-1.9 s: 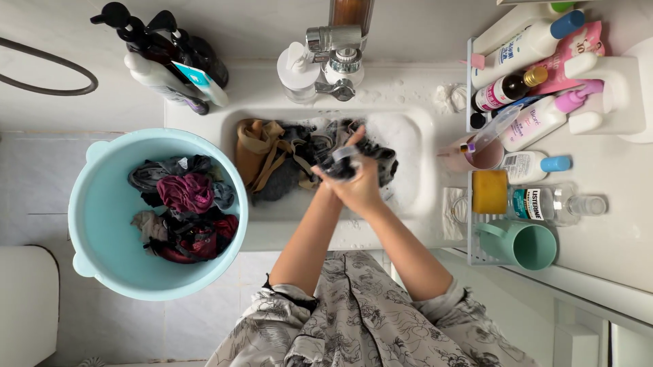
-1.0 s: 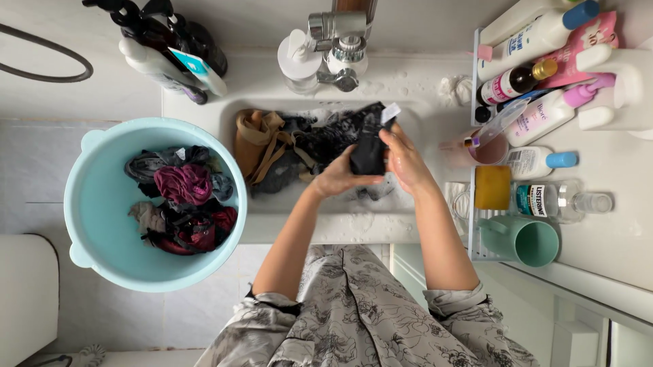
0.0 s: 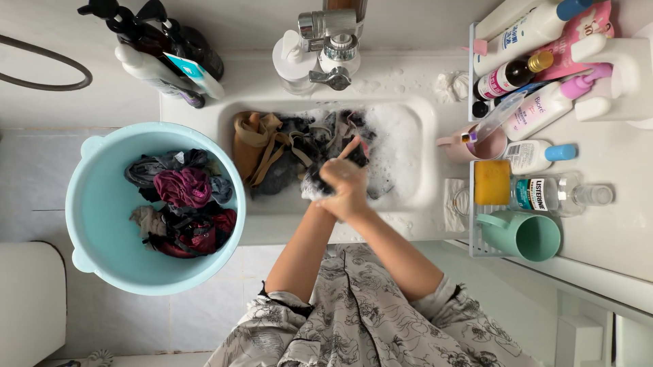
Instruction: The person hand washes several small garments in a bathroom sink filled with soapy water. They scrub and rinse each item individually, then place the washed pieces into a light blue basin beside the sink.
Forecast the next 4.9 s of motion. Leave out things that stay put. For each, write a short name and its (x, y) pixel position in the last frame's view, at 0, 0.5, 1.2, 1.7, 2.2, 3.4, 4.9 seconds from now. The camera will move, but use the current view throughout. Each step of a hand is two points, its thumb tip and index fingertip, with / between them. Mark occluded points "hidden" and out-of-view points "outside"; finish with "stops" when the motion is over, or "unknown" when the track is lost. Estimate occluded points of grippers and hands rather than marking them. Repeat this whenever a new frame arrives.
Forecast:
black garment: (324, 179) (360, 138) (357, 160) (361, 156) (392, 155) (366, 170) (366, 170)
left hand: (351, 155)/(354, 143) (315, 113)/(341, 124) (331, 131)/(353, 134) (350, 130)/(361, 134) (387, 171)/(385, 156) (358, 177)/(363, 170) (364, 159)/(357, 159)
right hand: (323, 184)/(328, 163) (397, 149)/(397, 141) (351, 154)/(359, 144) (379, 132)/(373, 149) (409, 133)/(405, 127) (386, 186)/(386, 173) (374, 146)/(361, 147)

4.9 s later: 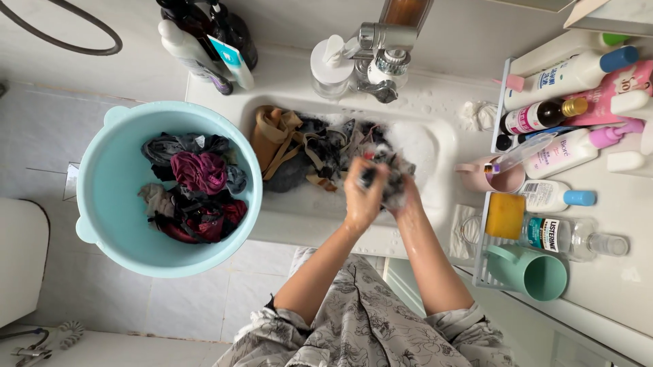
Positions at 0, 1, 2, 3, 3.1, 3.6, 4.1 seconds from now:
black garment: (384, 181) (352, 173) (157, 167) stops
pale pink underwear with gray waistband: (354, 145) (354, 145) (358, 162) (384, 155) (378, 163) (390, 169) (382, 179)
left hand: (386, 170)/(379, 169) (337, 150)/(349, 148) (339, 177)/(344, 174) (390, 167)/(385, 160) (387, 197)/(377, 187) (365, 176)/(366, 177) (347, 156)/(316, 141)
right hand: (395, 159)/(381, 158) (335, 157)/(354, 172) (363, 163)/(364, 160) (433, 169)/(440, 161) (413, 171)/(421, 161) (411, 156)/(409, 154) (409, 177)/(416, 159)

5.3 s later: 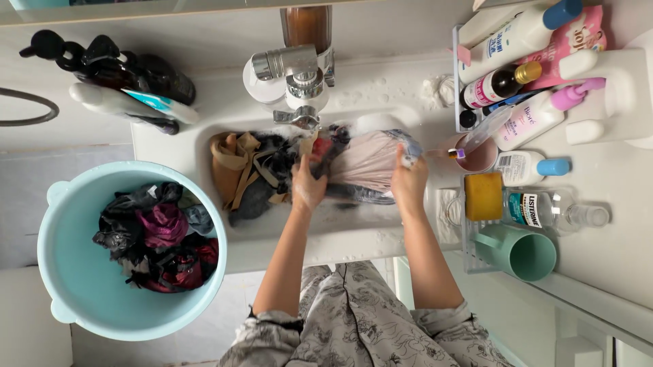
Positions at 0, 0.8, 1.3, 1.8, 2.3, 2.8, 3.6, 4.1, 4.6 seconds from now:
pale pink underwear with gray waistband: (367, 165) (332, 180) (328, 188) (346, 175) (351, 174) (345, 166) (359, 182) (352, 156) (347, 158)
left hand: (324, 177)/(319, 158) (339, 170)/(340, 161) (315, 171)/(327, 161) (335, 161)/(349, 155) (343, 157)/(358, 162) (342, 155)/(345, 163) (338, 164)/(356, 161) (329, 146)/(331, 144) (324, 159)/(328, 169)
right hand: (400, 144)/(405, 145) (386, 177)/(379, 164) (325, 185)/(340, 179) (333, 169)/(337, 163) (351, 192)/(363, 162) (359, 188)/(362, 165) (335, 170)/(342, 173) (402, 145)/(401, 149) (370, 173)/(375, 170)

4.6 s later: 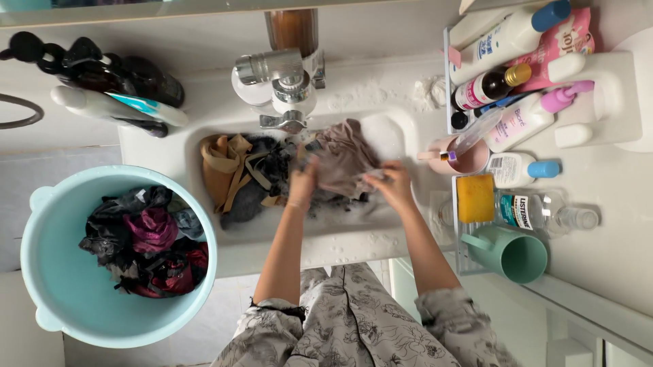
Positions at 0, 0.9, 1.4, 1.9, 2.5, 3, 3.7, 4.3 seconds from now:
pale pink underwear with gray waistband: (342, 158) (350, 163) (335, 160) (343, 177) (356, 158) (370, 177) (331, 177) (351, 178)
left hand: (319, 159)/(323, 169) (341, 165)/(339, 163) (279, 145)/(320, 141) (339, 151)/(353, 150) (339, 162)/(339, 138) (339, 171)/(337, 163) (297, 163)/(315, 161) (340, 196)/(334, 194)
right hand: (365, 174)/(370, 170) (388, 122)/(390, 132) (367, 176)/(366, 156) (341, 169)/(344, 155) (388, 157)/(376, 151) (407, 143)/(374, 144) (368, 175)/(367, 163) (372, 193)/(363, 175)

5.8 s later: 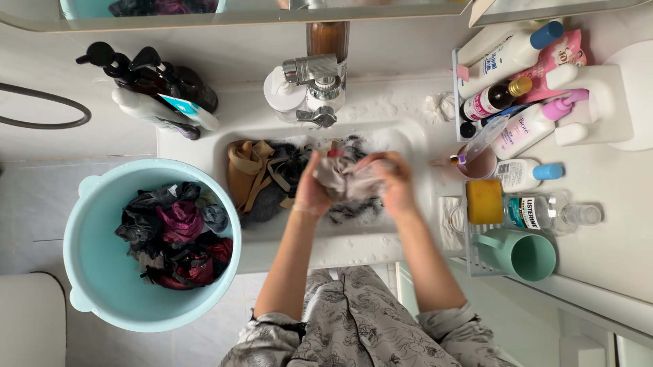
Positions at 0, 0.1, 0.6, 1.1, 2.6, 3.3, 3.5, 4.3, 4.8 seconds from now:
pale pink underwear with gray waistband: (349, 176) (340, 182) (366, 175) (402, 165) (333, 180) (359, 190) (398, 170) (371, 176) (349, 138)
left hand: (313, 151)/(336, 151) (332, 156)/(349, 153) (358, 156)/(365, 164) (366, 185)/(363, 192) (337, 159)/(347, 155) (373, 155)/(356, 173) (381, 205)/(374, 187) (370, 164)/(379, 181) (322, 127)/(353, 125)
right hand: (375, 169)/(376, 169) (336, 181)/(333, 183) (383, 146)/(393, 128) (441, 129)/(426, 125) (324, 177)/(325, 183) (370, 179)/(366, 166) (440, 133)/(426, 144) (383, 103)/(386, 107) (380, 166)/(379, 169)

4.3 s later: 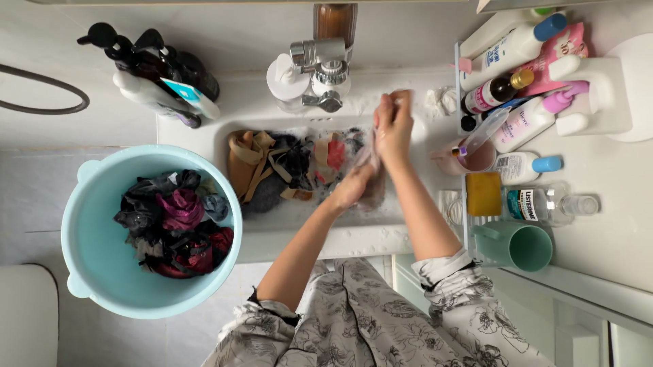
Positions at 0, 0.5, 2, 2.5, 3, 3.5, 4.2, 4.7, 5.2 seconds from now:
pale pink underwear with gray waistband: (370, 171) (350, 133) (376, 156) (350, 161) (346, 180) (370, 173) (361, 182) (349, 171) (367, 171)
left hand: (370, 160)/(378, 177) (323, 121)/(354, 119) (335, 177)/(337, 169) (308, 143)/(324, 141) (341, 160)/(353, 155) (373, 167)/(370, 162) (351, 197)/(344, 186) (354, 139)/(364, 145) (358, 151)/(365, 158)
right hand: (383, 99)/(386, 103) (380, 162)/(378, 165) (403, 136)/(416, 138) (377, 160)/(373, 147) (343, 166)/(349, 167) (380, 173)/(380, 161) (380, 183)/(388, 188) (332, 168)/(344, 166) (391, 133)/(389, 145)

